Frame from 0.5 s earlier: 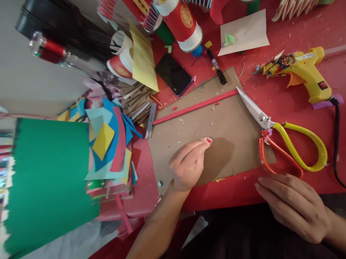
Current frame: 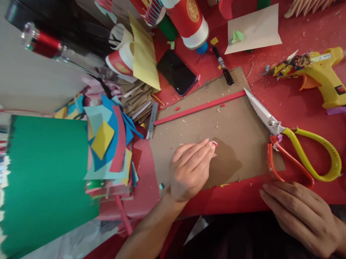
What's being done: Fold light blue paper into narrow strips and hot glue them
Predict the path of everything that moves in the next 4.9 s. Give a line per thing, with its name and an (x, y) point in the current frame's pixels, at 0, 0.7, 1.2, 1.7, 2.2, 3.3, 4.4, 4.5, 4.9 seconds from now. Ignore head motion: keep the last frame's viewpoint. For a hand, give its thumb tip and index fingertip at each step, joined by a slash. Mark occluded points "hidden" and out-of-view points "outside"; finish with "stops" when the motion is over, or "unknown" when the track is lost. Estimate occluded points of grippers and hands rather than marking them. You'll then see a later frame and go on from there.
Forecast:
small red and light blue folded paper spring: (215, 144) (214, 143) (215, 143) (210, 144) (208, 145) hidden (205, 147) (209, 146) (202, 148)
left hand: (209, 152)/(219, 150) (207, 157)/(220, 150) (204, 156)/(218, 151) (200, 158)/(216, 152) (201, 159)/(216, 153) (209, 165)/(222, 147) (161, 140)/(156, 115) (161, 140)/(157, 116) (152, 139)/(151, 116)
right hand: (281, 208)/(259, 200) (220, 162)/(217, 148) (223, 158)/(225, 160) (216, 154)/(217, 146) (218, 153)/(213, 145) (227, 152)/(231, 160) (216, 154)/(207, 145) (217, 154)/(211, 145) (217, 151)/(199, 145)

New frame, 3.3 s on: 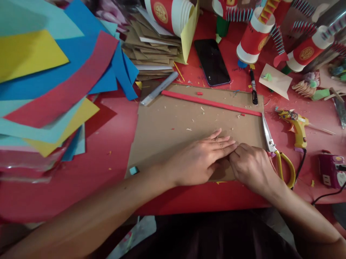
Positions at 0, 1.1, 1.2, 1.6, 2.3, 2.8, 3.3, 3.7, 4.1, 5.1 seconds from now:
small red and light blue folded paper spring: hidden (222, 143) (223, 143) (222, 143) (224, 143) (223, 143) (225, 143) (223, 141) (226, 137) (245, 137)
left hand: (219, 160)/(241, 148) (191, 119)/(206, 97) (190, 119)/(205, 98) (187, 115)/(203, 95) (186, 109)/(199, 92) (186, 111)/(203, 93) (190, 112)/(208, 102) (190, 113)/(207, 102) (193, 115)/(208, 107) (255, 148)/(249, 128)
right hand: (236, 154)/(232, 162) (230, 152)/(223, 142) (229, 153)/(222, 143) (237, 150)/(224, 139) (241, 152)/(222, 141) (233, 149)/(218, 135) (230, 145)/(223, 139) (229, 145)/(224, 142) (230, 138)/(227, 139) (250, 133)/(245, 142)

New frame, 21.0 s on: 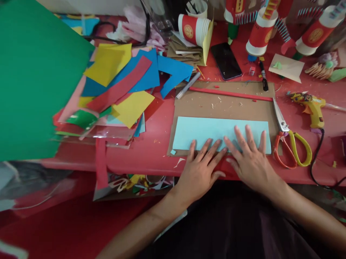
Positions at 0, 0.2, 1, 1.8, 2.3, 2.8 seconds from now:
light blue paper sheet: (222, 135) (221, 135) (217, 94) (204, 100) (195, 107) (202, 81)
left hand: (225, 171)/(228, 148) (220, 170)/(223, 148) (210, 106)/(203, 101) (194, 77)/(186, 71) (217, 104)/(216, 118) unknown
right hand: (229, 156)/(225, 137) (243, 167)/(242, 147) (267, 142)/(277, 118) (232, 117)/(230, 126) (231, 122)/(226, 130) (241, 110)/(235, 119)

